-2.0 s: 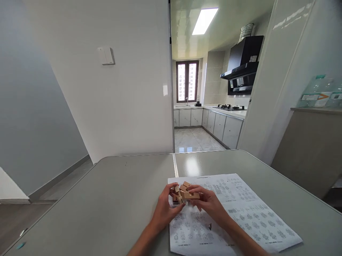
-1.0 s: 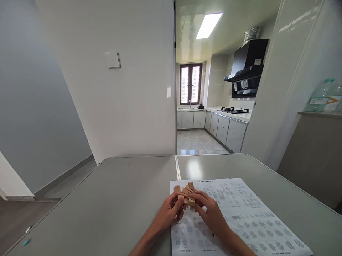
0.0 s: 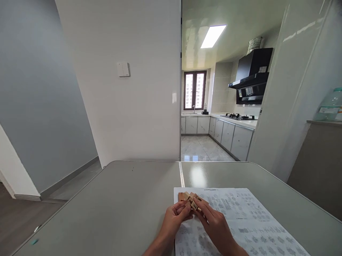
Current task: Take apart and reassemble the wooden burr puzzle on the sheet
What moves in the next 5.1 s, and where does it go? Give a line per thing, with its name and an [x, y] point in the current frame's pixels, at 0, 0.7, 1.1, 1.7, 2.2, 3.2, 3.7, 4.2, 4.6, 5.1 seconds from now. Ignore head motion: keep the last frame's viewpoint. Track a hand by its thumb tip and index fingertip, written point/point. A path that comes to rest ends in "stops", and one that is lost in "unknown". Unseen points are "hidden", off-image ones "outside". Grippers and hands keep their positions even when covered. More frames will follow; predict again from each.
wooden cross burr puzzle: [191, 201] [189, 202] [189, 205] [183, 204] [184, 204] [189, 204] [194, 209] [195, 209] [195, 208] [195, 211]
left hand: [190, 205]/[193, 202] [188, 204]/[193, 204] [189, 203]/[193, 207] [181, 194]/[184, 199] [181, 193]/[181, 193] [183, 197]/[187, 200] [191, 207]/[196, 201] [193, 208]/[193, 201] [193, 207]/[194, 203] [196, 214]/[195, 198]
right hand: [198, 211]/[192, 200] [197, 213]/[188, 208] [197, 217]/[186, 212] [196, 217]/[189, 208] [198, 213]/[193, 208] [203, 204]/[198, 200] [203, 203]/[195, 201] [199, 209]/[193, 206] [199, 209]/[194, 211] [199, 209]/[194, 216]

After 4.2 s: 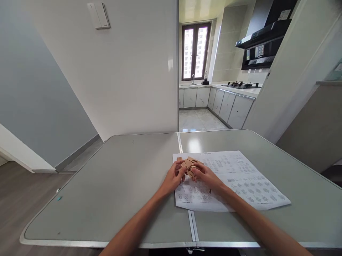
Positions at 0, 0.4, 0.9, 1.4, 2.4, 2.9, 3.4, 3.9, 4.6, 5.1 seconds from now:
wooden cross burr puzzle: [189, 168] [189, 167] [189, 169] [190, 171] [207, 154] [236, 156] stops
notched wooden puzzle piece: [179, 160] [179, 160] [179, 160] [179, 160] [179, 160] [181, 163] [180, 164] [183, 162] [185, 156] [185, 158]
slotted wooden puzzle piece: [195, 161] [195, 161] [195, 161] [195, 161] [195, 161] [195, 161] [195, 161] [196, 159] [199, 153] [199, 153]
left hand: [186, 167]/[187, 163] [186, 167]/[187, 164] [189, 171]/[189, 160] [197, 184]/[193, 163] [185, 170]/[182, 157] [182, 172]/[184, 168] [179, 169]/[175, 167] [178, 163]/[178, 166] [178, 159]/[178, 166] [179, 160]/[180, 161]
right hand: [192, 168]/[186, 166] [192, 168]/[187, 170] [192, 168]/[188, 173] [192, 171]/[188, 178] [209, 153]/[208, 159] [234, 150]/[232, 156] [218, 150]/[218, 155] [199, 162]/[199, 162] [202, 156]/[203, 162] [203, 156]/[202, 161]

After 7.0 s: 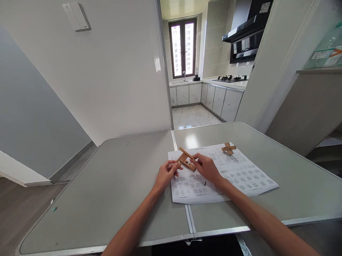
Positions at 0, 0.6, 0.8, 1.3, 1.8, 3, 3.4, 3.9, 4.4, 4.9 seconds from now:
slotted wooden puzzle piece: [187, 154] [186, 155] [186, 155] [185, 156] [185, 156] [183, 158] [183, 157] [183, 158] [179, 161] [180, 162]
left hand: [179, 163]/[178, 164] [180, 164]/[179, 165] [180, 164]/[180, 165] [180, 164]/[180, 165] [180, 164]/[180, 165] [179, 163]/[179, 165] [179, 163]/[179, 165] [179, 163]/[179, 166] [180, 164]/[181, 167] [181, 164]/[182, 169]
right hand: [191, 160]/[192, 162] [191, 162]/[191, 164] [192, 162]/[192, 164] [191, 162]/[191, 164] [190, 163]/[191, 166] [188, 164]/[192, 168] [187, 164]/[191, 168] [190, 166]/[191, 169] [187, 168]/[188, 170] [186, 168]/[186, 170]

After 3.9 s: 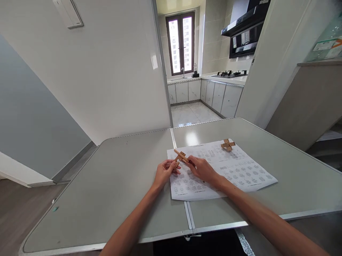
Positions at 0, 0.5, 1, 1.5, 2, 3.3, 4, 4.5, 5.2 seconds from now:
notched wooden puzzle piece: [180, 157] [178, 158] [179, 159] [179, 160] [178, 159] [169, 156] [173, 155] [176, 157] [179, 159]
slotted wooden puzzle piece: [182, 156] [178, 159] [178, 160] [178, 161] [177, 160] [169, 154] [172, 155] [174, 158] [178, 159]
slotted wooden puzzle piece with side notch: [188, 164] hidden hidden hidden hidden [185, 165] [184, 153] [181, 158] [181, 159]
left hand: [178, 161]/[177, 164] [179, 161]/[179, 165] [179, 162]/[181, 167] [179, 162]/[180, 168] [179, 162]/[180, 166] [169, 156]/[172, 158] [173, 159]/[176, 160] [175, 160]/[174, 167] [179, 162]/[181, 167]
right hand: [188, 163]/[190, 166] [185, 166]/[186, 168] [185, 166]/[185, 167] [186, 166]/[185, 168] [185, 165]/[184, 166] [185, 164]/[187, 166] [188, 158]/[183, 157] [187, 160]/[180, 154] [186, 160]/[184, 160]

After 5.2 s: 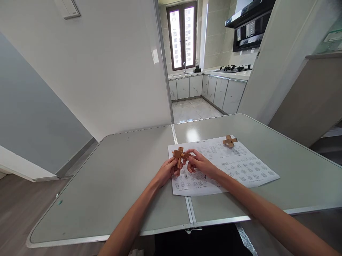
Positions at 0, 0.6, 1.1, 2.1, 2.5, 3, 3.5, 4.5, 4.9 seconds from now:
notched wooden puzzle piece: [180, 155] [180, 155] [181, 157] [183, 152] [199, 140] [219, 142] stops
slotted wooden puzzle piece: [178, 154] [180, 155] [181, 157] [183, 152] [199, 140] [219, 142] stops
slotted wooden puzzle piece with side notch: [182, 155] [181, 157] [181, 158] [183, 152] [199, 140] [219, 142] stops
left hand: [180, 158]/[182, 162] [178, 158]/[179, 151] [179, 159]/[181, 151] [177, 157]/[181, 151] [170, 152]/[174, 150] [171, 152]/[174, 151] [172, 154]/[174, 153] stops
right hand: [187, 156]/[185, 156] [186, 158]/[185, 162] [185, 159]/[187, 164] [186, 157]/[184, 162] [199, 144]/[200, 148] [209, 138]/[211, 143] [194, 148]/[197, 152] stops

